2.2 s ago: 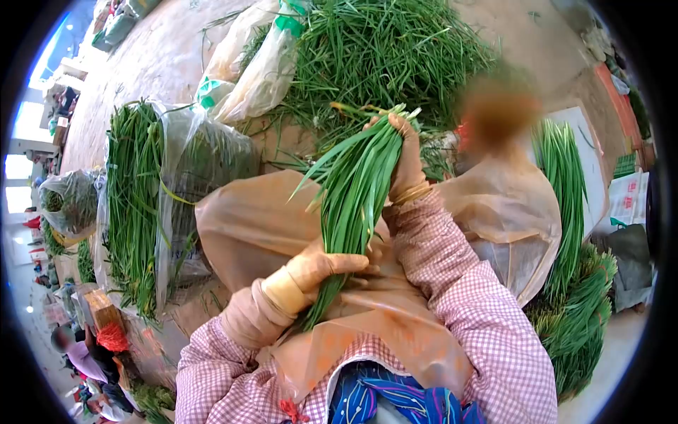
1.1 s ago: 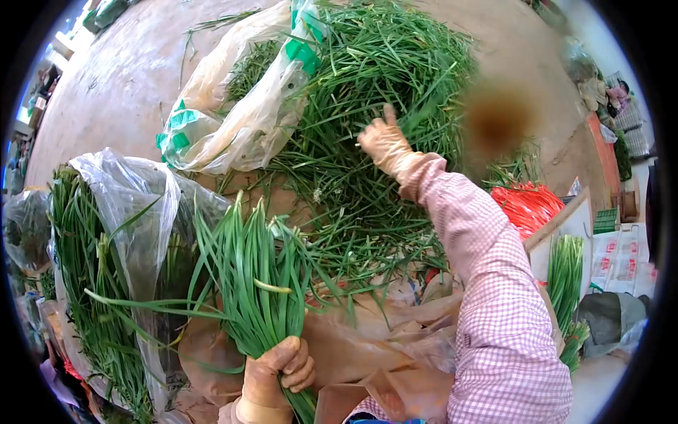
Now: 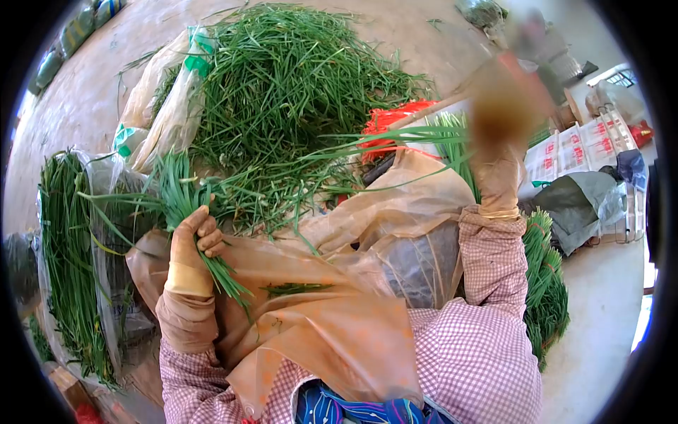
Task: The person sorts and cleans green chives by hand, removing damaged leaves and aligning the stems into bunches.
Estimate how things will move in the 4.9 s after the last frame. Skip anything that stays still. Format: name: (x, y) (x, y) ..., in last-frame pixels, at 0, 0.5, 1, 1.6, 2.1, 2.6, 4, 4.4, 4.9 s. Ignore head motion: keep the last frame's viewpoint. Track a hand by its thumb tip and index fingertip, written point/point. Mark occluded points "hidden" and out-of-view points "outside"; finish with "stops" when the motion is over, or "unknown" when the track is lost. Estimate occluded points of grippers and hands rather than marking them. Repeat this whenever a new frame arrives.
bunch of green chives: (188, 207) (230, 210) (241, 213) (266, 214) (217, 199) (183, 244) (196, 284) (191, 300) (204, 308)
long-leaved chive stalk: (408, 136) (360, 150) (335, 169) (379, 162) (529, 141) hidden hidden hidden hidden
left hand: (200, 207)/(209, 199) (253, 211)/(267, 220) (268, 212)/(278, 220) (287, 241)/(283, 240) (232, 220)/(239, 220) (192, 319)/(196, 298) (207, 359)/(225, 337) (209, 361)/(229, 340) (220, 370)/(222, 344)
right hand: (506, 130)/(498, 119) (481, 133)/(472, 121) (460, 138)/(448, 125) (462, 150)/(455, 142) (539, 108)/(537, 97) (251, 155)/(210, 161) (236, 232)/(236, 219) (273, 188)/(260, 167) (252, 140)/(240, 148)

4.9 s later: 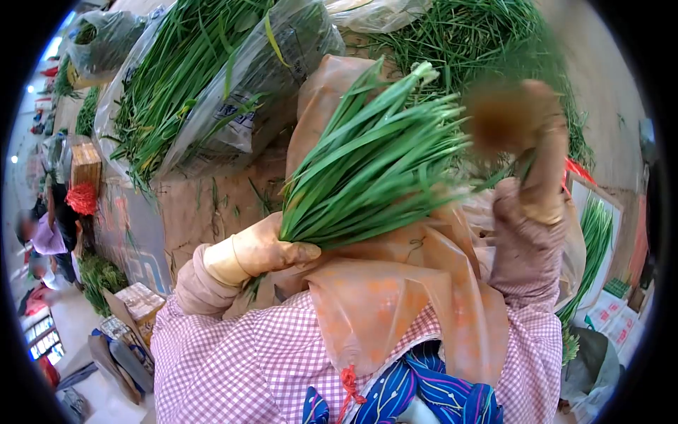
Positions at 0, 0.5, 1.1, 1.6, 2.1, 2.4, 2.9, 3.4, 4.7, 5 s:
bunch of green chives: (360, 178) (342, 211) (384, 189) (374, 212) (371, 157) (380, 162) (372, 157) (373, 158) (338, 185) (322, 184)
left hand: (321, 254)/(340, 227) (321, 253)/(322, 212) (290, 235)/(328, 177) (298, 217)/(338, 170) (291, 183)/(303, 138) (290, 186)/(300, 142) (297, 191)/(299, 144) (307, 198)/(302, 147) (300, 189)/(269, 133) (291, 181)/(242, 138)
right hand: (544, 95)/(527, 88) (339, 207)/(333, 166) (578, 122)/(576, 116) (388, 189)/(391, 162) (582, 118)/(569, 109) (456, 156)/(449, 127) (489, 149)/(490, 132) (534, 152)/(540, 145) (362, 164)/(360, 108) (319, 150)/(320, 130)

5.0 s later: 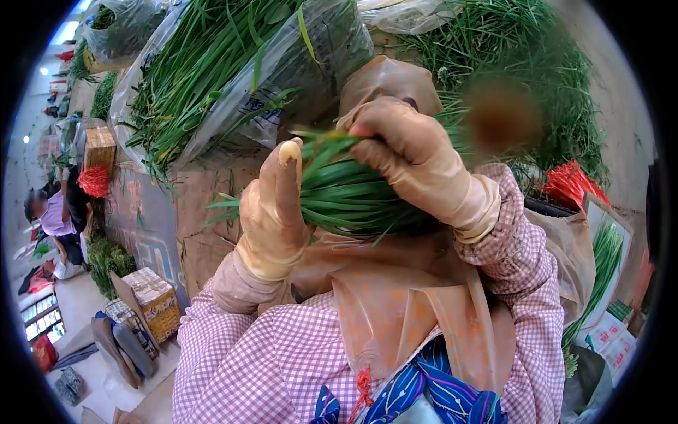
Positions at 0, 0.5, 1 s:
bunch of green chives: (355, 193) (415, 185) (404, 182)
left hand: (319, 185)/(276, 140) (335, 200)/(348, 158) (337, 208)/(332, 161)
right hand: (355, 159)/(357, 137) (627, 148)/(614, 129) (530, 200)/(522, 189)

